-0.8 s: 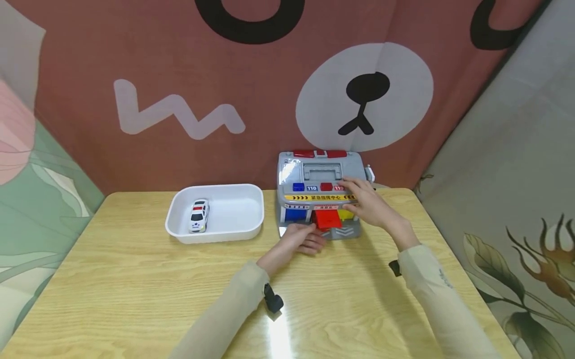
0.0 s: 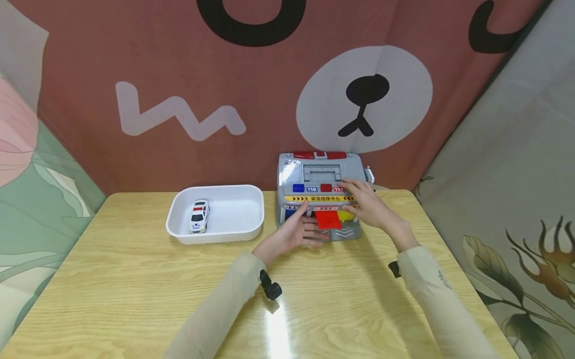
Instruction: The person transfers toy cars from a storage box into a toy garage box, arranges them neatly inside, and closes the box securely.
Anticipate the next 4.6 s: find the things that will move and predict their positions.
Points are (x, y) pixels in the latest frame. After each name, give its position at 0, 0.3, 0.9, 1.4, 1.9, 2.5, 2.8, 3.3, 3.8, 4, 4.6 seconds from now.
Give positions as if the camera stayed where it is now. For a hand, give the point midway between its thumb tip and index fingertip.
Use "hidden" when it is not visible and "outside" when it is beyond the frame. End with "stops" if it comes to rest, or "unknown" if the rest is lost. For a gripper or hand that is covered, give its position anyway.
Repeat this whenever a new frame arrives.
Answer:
red toy garage door: (328, 219) (328, 219) (328, 219) (328, 219) (328, 219) (328, 219) (328, 219) (327, 222) (323, 224) (318, 220) (317, 218)
left hand: (318, 211) (318, 210) (309, 215) (294, 216) (295, 199) stops

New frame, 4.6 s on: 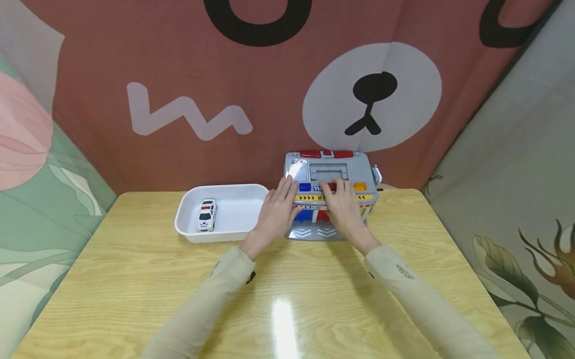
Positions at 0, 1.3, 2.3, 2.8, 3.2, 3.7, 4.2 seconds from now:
right hand: (325, 196) (330, 194) (343, 194) (342, 194) unknown

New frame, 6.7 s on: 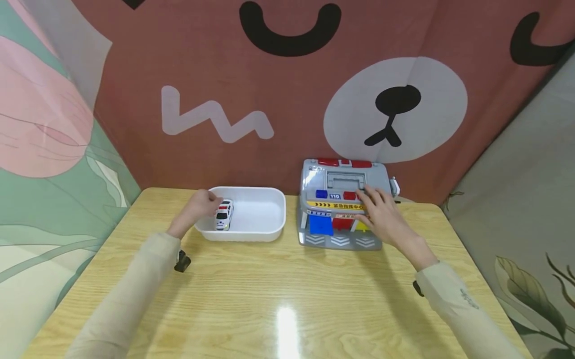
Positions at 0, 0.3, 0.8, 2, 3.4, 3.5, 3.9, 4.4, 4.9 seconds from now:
white toy police car: (224, 214) (224, 215) (226, 213) (239, 203) (282, 239) (287, 240) (308, 246) (316, 245) (320, 241)
left hand: (222, 204) (224, 215) (227, 218) (237, 209) (279, 242) (285, 243) (304, 250) (312, 247) (315, 241)

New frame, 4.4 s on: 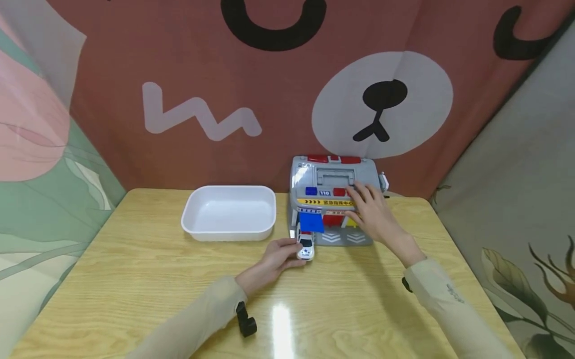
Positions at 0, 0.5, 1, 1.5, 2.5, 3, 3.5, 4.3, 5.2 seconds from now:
left hand: (303, 245) (306, 239) (308, 244) (307, 240) (307, 214) (307, 215) (294, 219) (304, 200) (323, 202)

